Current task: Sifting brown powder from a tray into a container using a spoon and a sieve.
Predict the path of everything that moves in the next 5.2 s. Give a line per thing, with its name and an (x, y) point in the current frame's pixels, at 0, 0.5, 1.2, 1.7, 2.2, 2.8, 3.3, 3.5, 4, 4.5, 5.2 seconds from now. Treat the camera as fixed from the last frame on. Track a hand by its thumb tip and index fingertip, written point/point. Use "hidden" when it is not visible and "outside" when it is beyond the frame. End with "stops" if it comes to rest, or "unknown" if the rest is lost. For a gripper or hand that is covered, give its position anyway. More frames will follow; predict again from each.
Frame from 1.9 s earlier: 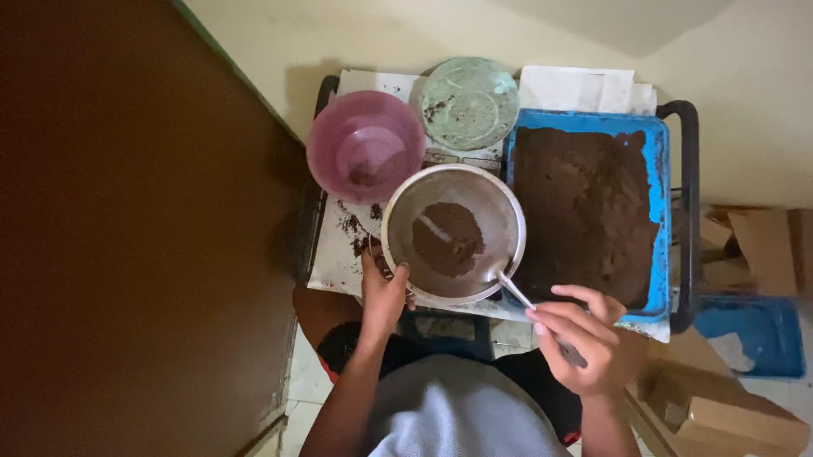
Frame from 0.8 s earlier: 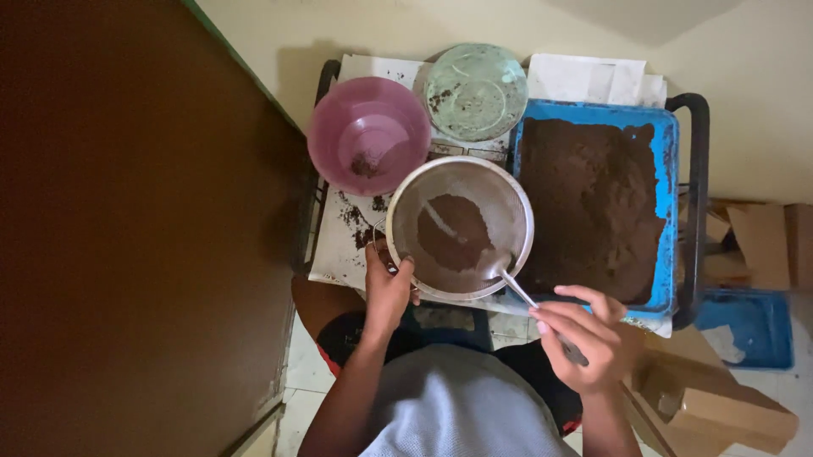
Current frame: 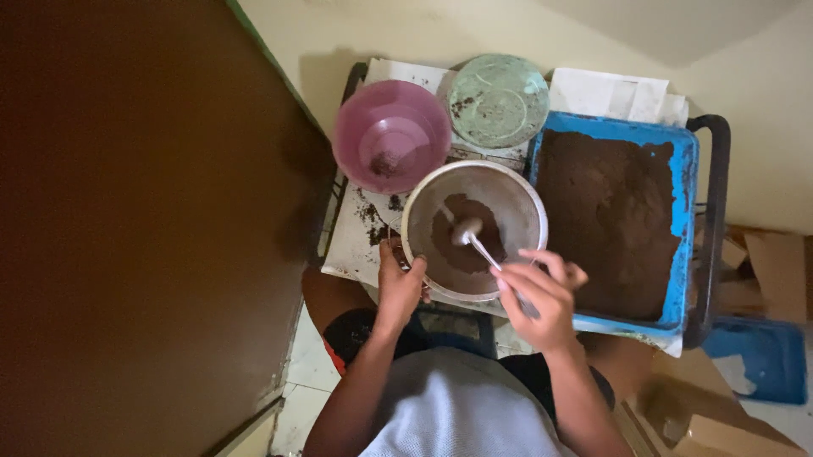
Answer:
metal spoon: (486, 255) (521, 286) (493, 265) (505, 271) (468, 236) (507, 287) (461, 236) (479, 258) (503, 279) (474, 245) (480, 248)
left hand: (421, 254)/(391, 241) (422, 259)/(409, 241) (421, 256)/(395, 240) (418, 258)/(406, 245) (419, 257)/(389, 244) (417, 260)/(404, 247) (420, 259)/(392, 245) (418, 259)/(389, 246) (417, 262)/(398, 247) (418, 260)/(404, 248) (419, 260)/(393, 245)
right hand: (502, 277)/(490, 273) (538, 314)/(529, 309) (507, 286)/(496, 283) (521, 291)/(512, 290) (483, 253)/(472, 251) (522, 308)/(509, 307) (477, 256)/(467, 254) (495, 278)/(485, 276) (520, 299)/(509, 299) (491, 265)/(482, 260) (497, 268)/(486, 265)

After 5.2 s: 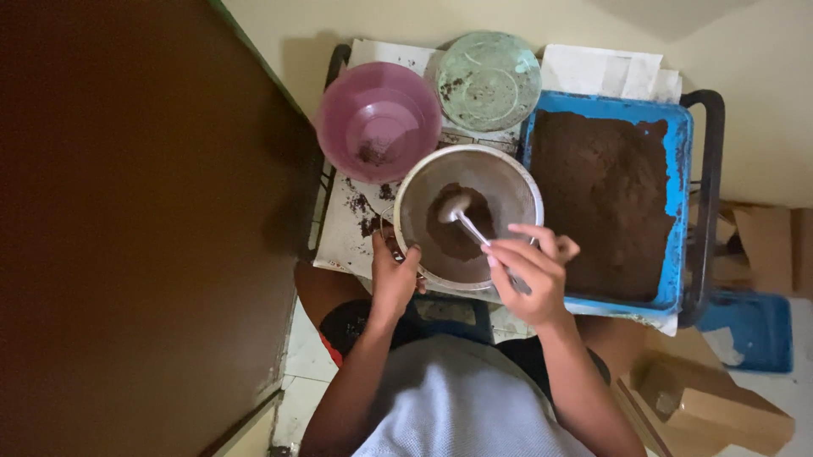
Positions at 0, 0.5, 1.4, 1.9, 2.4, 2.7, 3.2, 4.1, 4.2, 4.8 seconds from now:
metal spoon: (475, 232) (495, 256) (475, 233) (503, 263) (471, 220) (509, 271) (474, 224) (489, 250) (475, 229) (503, 272)
right hand: (493, 252)/(481, 250) (515, 281)/(504, 277) (495, 253)/(484, 251) (521, 285)/(510, 287) (485, 239)/(476, 238) (530, 305)/(517, 301) (489, 242)/(480, 244) (503, 269)/(496, 271) (490, 246)/(481, 248) (528, 300)/(515, 298)

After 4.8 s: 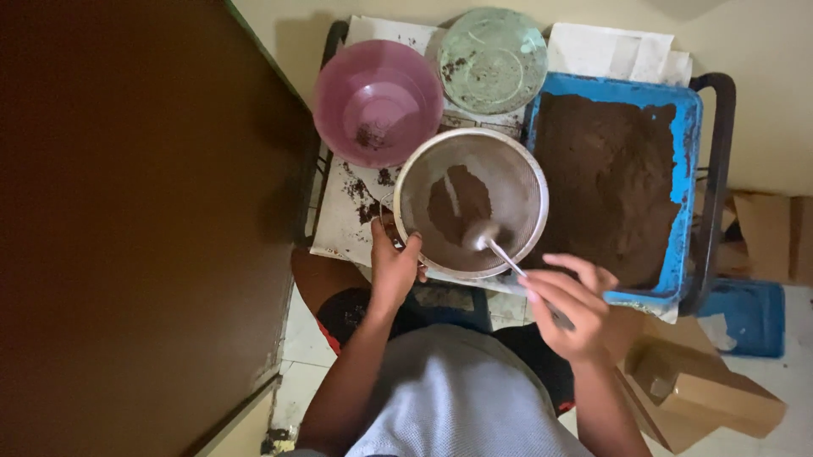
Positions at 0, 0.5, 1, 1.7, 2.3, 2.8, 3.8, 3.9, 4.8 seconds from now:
metal spoon: (506, 258) (493, 220) (491, 218) (495, 211) (505, 240) (502, 230) (520, 261) (514, 268) (496, 247)
right hand: (531, 286)/(518, 284) (511, 233)/(503, 237) (516, 232)/(506, 236) (519, 225)/(511, 226) (539, 261)/(530, 265) (529, 243)/(521, 246) (552, 289)/(540, 286) (544, 295)/(532, 291) (517, 272)/(508, 266)

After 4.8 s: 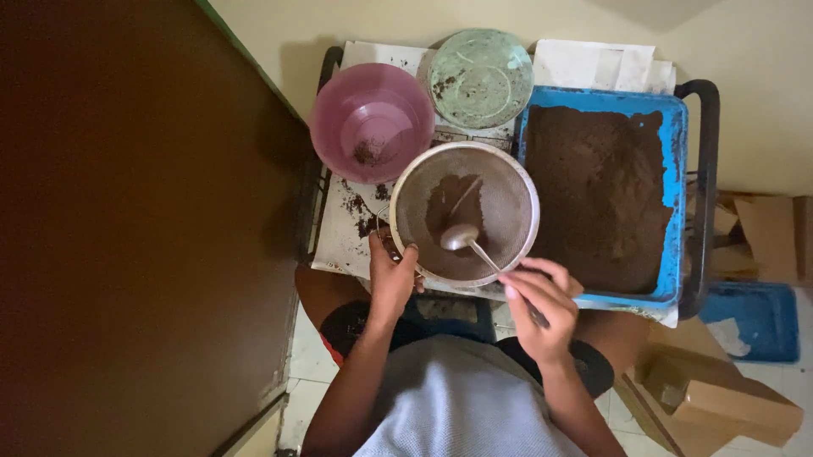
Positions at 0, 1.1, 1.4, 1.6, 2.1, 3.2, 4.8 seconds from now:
metal spoon: (486, 259) (521, 245) (520, 254) (484, 230) (481, 224) (517, 235) (496, 254)
round metal mesh sieve: (464, 213) (466, 211) (468, 212) (467, 211) (465, 212) (482, 220) (482, 220)
left hand: (410, 246)/(378, 233) (409, 244)/(392, 227) (411, 243)/(382, 228) (412, 240)/(392, 224) (410, 240)/(392, 223) (345, 267)/(403, 226) (333, 354)/(361, 252)
right hand: (508, 283)/(499, 277) (544, 276)/(534, 271) (540, 280)/(530, 277) (502, 248)/(491, 248) (495, 247)/(485, 242) (543, 261)/(535, 247) (435, 284)/(413, 279)

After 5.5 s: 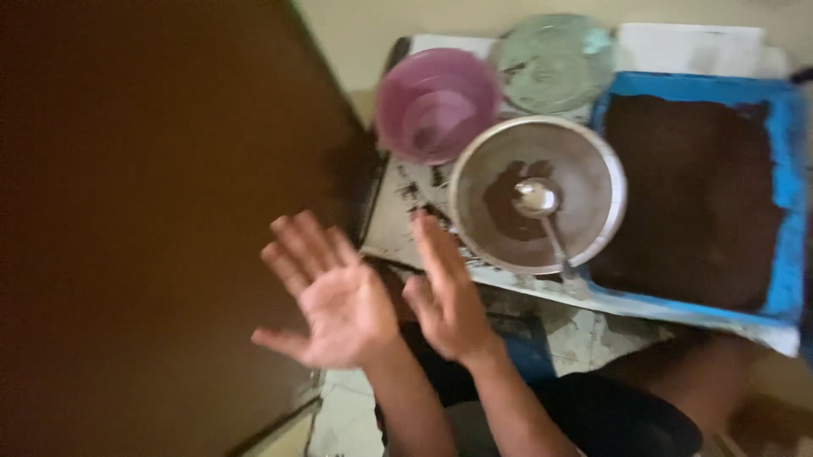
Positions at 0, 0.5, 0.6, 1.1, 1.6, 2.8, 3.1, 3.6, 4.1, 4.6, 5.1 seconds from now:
metal spoon: (551, 234) (551, 234) (551, 234) (554, 222) (557, 211) (598, 234) (581, 254) (560, 262) (607, 211) (600, 236) (636, 190)
round metal mesh sieve: (537, 194) (537, 194) (537, 194) (535, 207) (525, 208) (526, 195) (524, 197) (534, 191) stops
left hand: (338, 284)/(353, 221) (401, 237)/(406, 208) (428, 221)/(413, 198) (470, 229)/(429, 219) (458, 227)/(439, 221) (458, 231)/(436, 213) (462, 231)/(439, 214) (463, 230)/(441, 214) (469, 228)/(446, 212) (465, 220)/(441, 205) (462, 211)/(442, 200)
right hand: (408, 283)/(410, 229) (588, 268)/(627, 228) (572, 286)/(637, 239) (548, 239)/(569, 218) (570, 242)/(553, 235) (625, 276)/(606, 262) (593, 301)/(576, 288) (586, 295)/(562, 285) (632, 229)/(619, 224) (646, 253)/(626, 248) (699, 218)/(666, 210)

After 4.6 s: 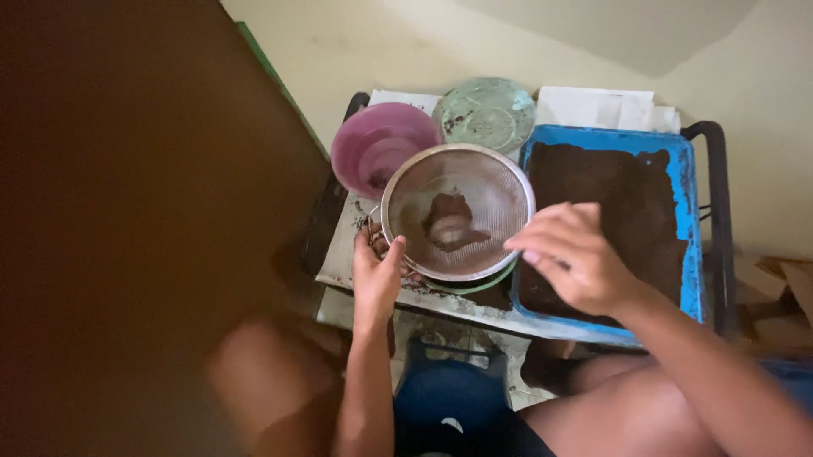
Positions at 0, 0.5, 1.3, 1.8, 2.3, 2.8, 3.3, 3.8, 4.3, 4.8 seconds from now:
metal spoon: (493, 240) (509, 199) (488, 240) (495, 236) (491, 228) (514, 222) (511, 227) (493, 239) (473, 223) (495, 209)
round metal mesh sieve: (457, 212) (462, 216) (457, 210) (458, 216) (456, 218) (454, 229) (453, 219) (452, 211) stops
left hand: (399, 237)/(382, 226) (399, 232)/(385, 224) (391, 219)/(390, 204) (391, 224)/(391, 205) (391, 225)/(391, 199) (389, 235)/(392, 202) (388, 241)/(385, 218) (394, 236)/(387, 220) stops
right hand: (523, 251)/(509, 247) (548, 215)/(530, 212) (530, 259)/(514, 253) (531, 259)/(517, 249) (527, 264)/(514, 247) (546, 262)/(538, 243) (549, 273)/(538, 256) (530, 269)/(517, 253) (499, 260)/(485, 248) (522, 240)/(510, 228)

